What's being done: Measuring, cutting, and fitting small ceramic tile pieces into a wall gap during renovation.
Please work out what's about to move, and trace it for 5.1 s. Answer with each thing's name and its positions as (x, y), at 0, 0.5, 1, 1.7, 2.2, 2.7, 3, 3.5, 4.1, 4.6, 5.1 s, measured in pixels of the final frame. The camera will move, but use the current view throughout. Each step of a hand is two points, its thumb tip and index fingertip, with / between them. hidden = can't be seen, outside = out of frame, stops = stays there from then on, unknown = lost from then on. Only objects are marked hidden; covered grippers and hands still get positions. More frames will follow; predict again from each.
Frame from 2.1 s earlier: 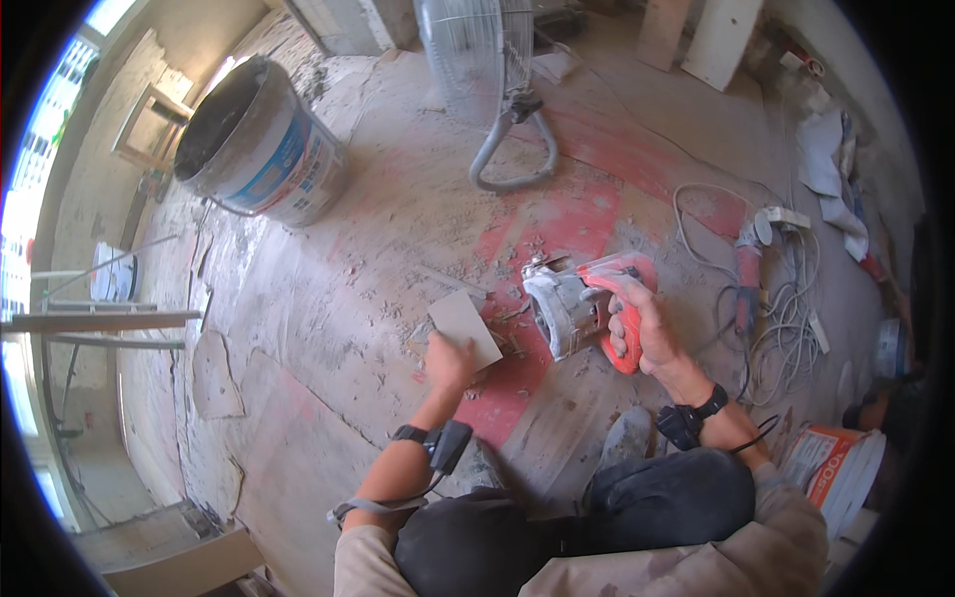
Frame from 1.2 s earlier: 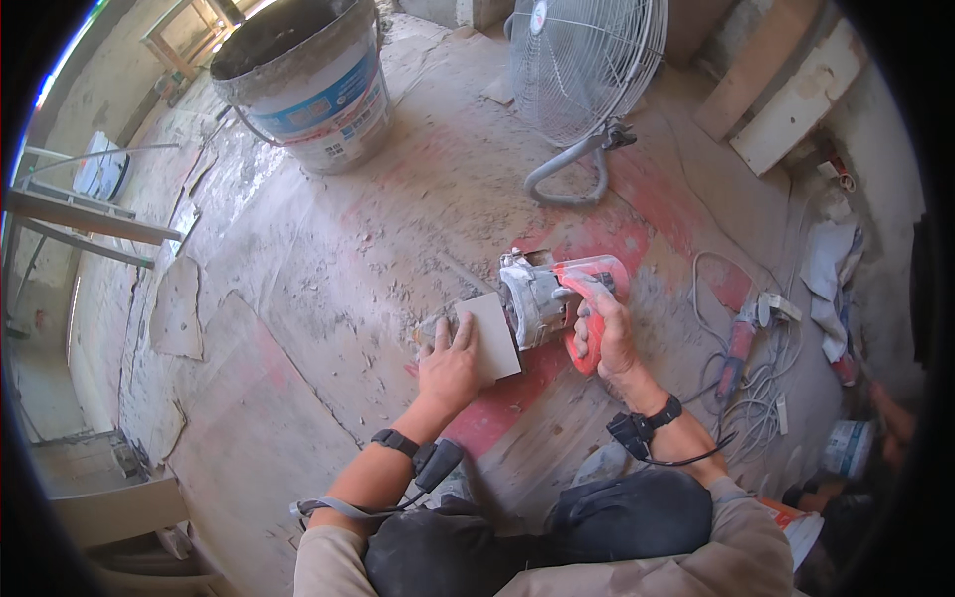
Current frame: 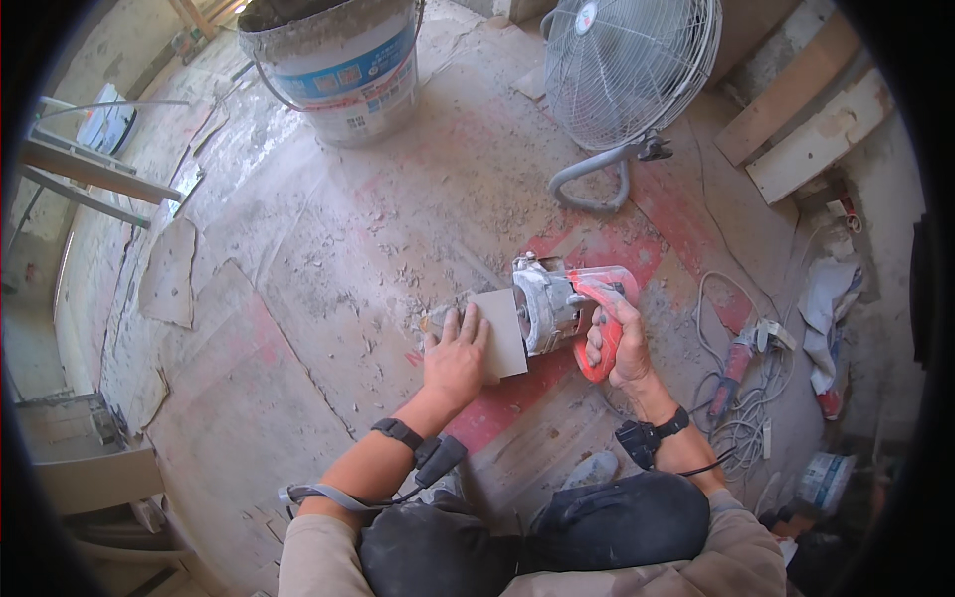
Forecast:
red-handled electric tile saw: (575, 307) (575, 313) (575, 321) (577, 330) (578, 335) (579, 340) (579, 340) (579, 344) (575, 303) (575, 309) (600, 312)
right hand: (622, 295)/(597, 309) (621, 302)/(592, 302) (627, 306)/(600, 318) (627, 318)/(604, 337) (626, 324)/(604, 341) (623, 333)/(600, 344) (622, 330)/(599, 345) (626, 334)/(595, 339) (607, 297)/(572, 293) (606, 310)/(574, 304) (657, 289)/(630, 297)

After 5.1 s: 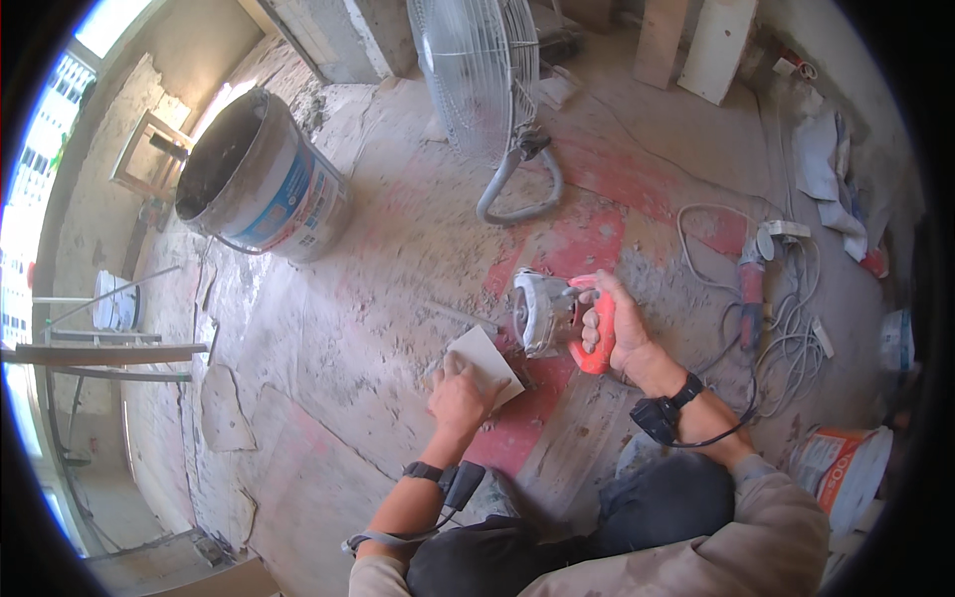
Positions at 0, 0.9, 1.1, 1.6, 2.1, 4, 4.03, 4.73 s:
small beige ceramic tile: (485, 369) (376, 433) (253, 558) (63, 444) (42, 264) outside outside outside
red-handled electric tile saw: (560, 315) (623, 279) (623, 279) (623, 279) hidden hidden hidden hidden
left hand: (504, 387)/(465, 353) (339, 440)/(396, 404) (205, 569)/(288, 515) (44, 446)/(81, 419) (32, 267)/(52, 261) outside outside outside
right hand: (603, 269)/(585, 286) (712, 298)/(713, 298) (731, 383)/(721, 380) (589, 394)/(584, 407) (101, 94)/(108, 102) outside stops

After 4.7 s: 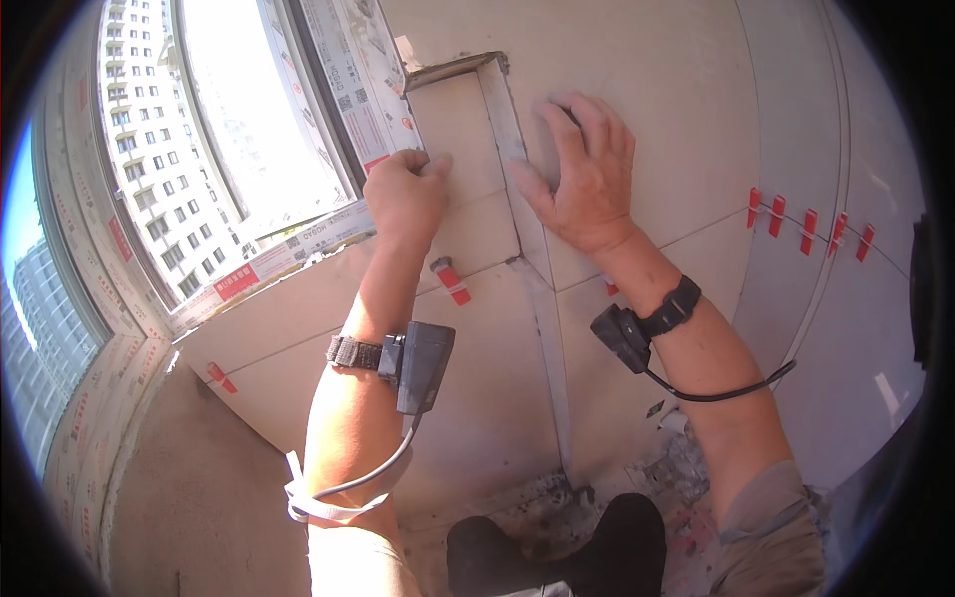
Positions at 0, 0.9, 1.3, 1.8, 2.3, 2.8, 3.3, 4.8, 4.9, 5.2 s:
small beige ceramic tile: (458, 143) (456, 141) (457, 141) (462, 141) (477, 134) (477, 132) (478, 134) (470, 140) (468, 139) (477, 134)
left hand: (443, 158)/(425, 162) (444, 152)/(416, 154) (450, 154)/(418, 140) (449, 163)/(426, 120) (454, 156)/(437, 142) (464, 178)/(442, 118) (451, 130)/(426, 80) (476, 193)/(451, 179) (475, 192)/(450, 181) (468, 189)/(443, 180)
right hand: (523, 162)/(542, 104) (527, 164)/(546, 108) (529, 162)/(545, 106) (484, 215)/(470, 174) (488, 177)/(463, 129) (497, 173)/(473, 118) (518, 185)/(488, 131) (517, 158)/(485, 139) (511, 161)/(480, 140) (518, 255)/(497, 205)

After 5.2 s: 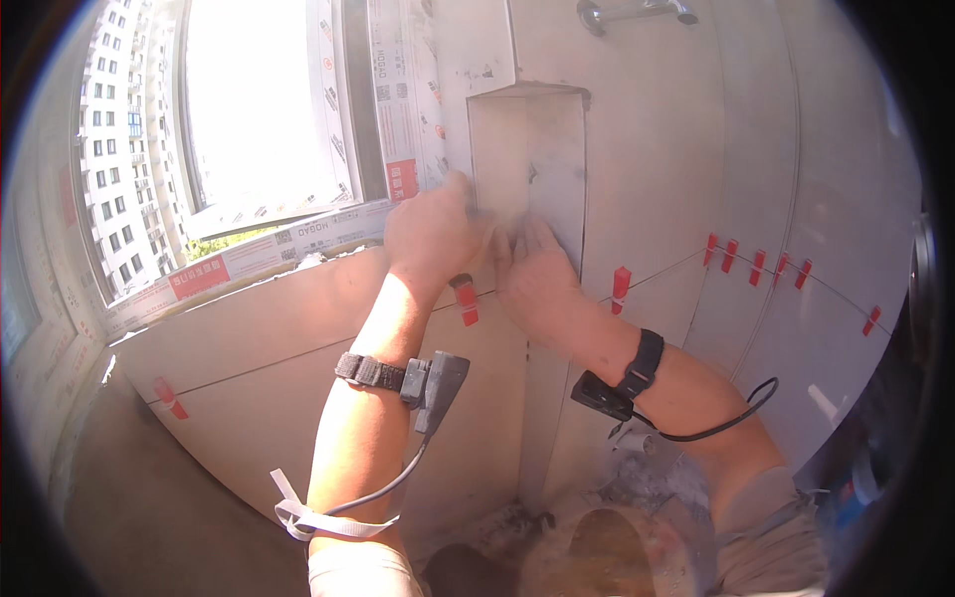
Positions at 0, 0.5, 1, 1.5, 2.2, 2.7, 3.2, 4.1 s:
small beige ceramic tile: (500, 158) (498, 159) (489, 161) (467, 159) (466, 161) (482, 163) (481, 159) (489, 162)
left hand: (487, 209)/(459, 196) (474, 201)/(457, 187) (472, 193)/(466, 172) (453, 170)/(426, 172) (455, 171)/(434, 172) (468, 169)/(445, 168) (465, 170)/(444, 166) (473, 168)/(458, 164)
right hand: (519, 279)/(503, 230) (516, 258)/(505, 212) (567, 209)/(580, 154) (553, 193)/(579, 143) (554, 190)/(578, 144) (552, 192)/(584, 141) stops

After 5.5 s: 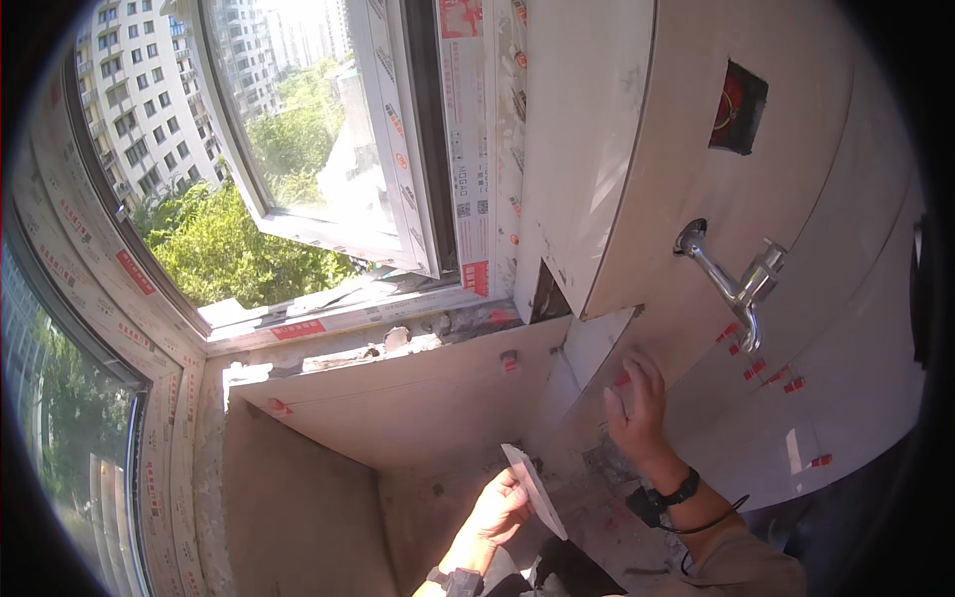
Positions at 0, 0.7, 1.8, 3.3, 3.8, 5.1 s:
small beige ceramic tile: (534, 490) (596, 542) hidden hidden (883, 457) (806, 517)
left hand: (527, 482)/(530, 473) (582, 534)/(585, 526) unknown
right hand: (611, 389)/(627, 359) (604, 570)/(607, 560) unknown

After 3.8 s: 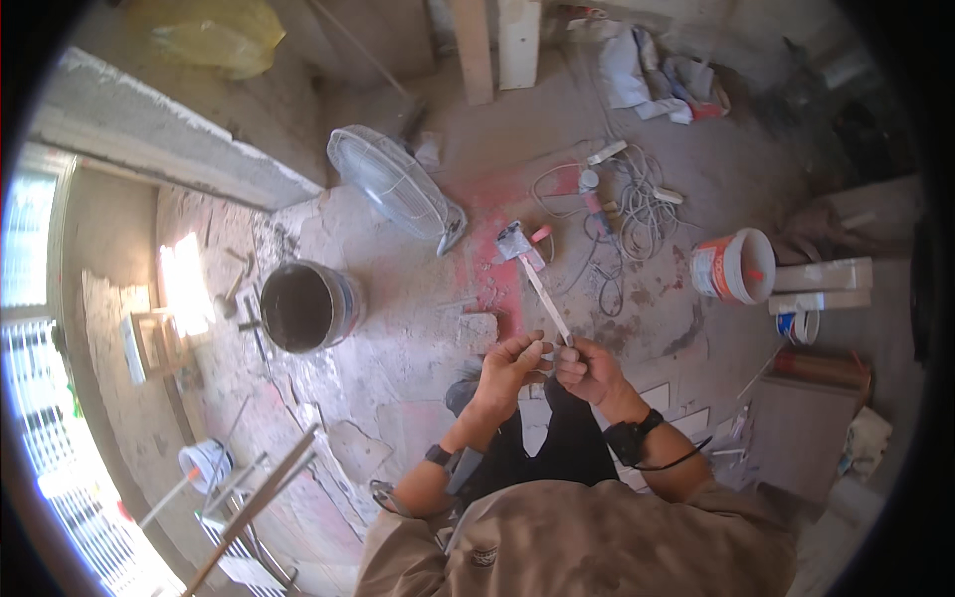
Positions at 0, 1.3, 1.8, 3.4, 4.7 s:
small beige ceramic tile: (546, 300) (492, 324) stops
red-handled electric tile saw: (521, 245) (521, 245) (504, 279) (509, 295) (512, 301)
left hand: (535, 343)/(540, 331) (500, 339)/(486, 314) (499, 339)/(476, 313) stops
right hand: (572, 332)/(566, 341) (554, 214)/(551, 226) (514, 257)/(508, 261) (523, 285)/(512, 280) (527, 289)/(516, 287)

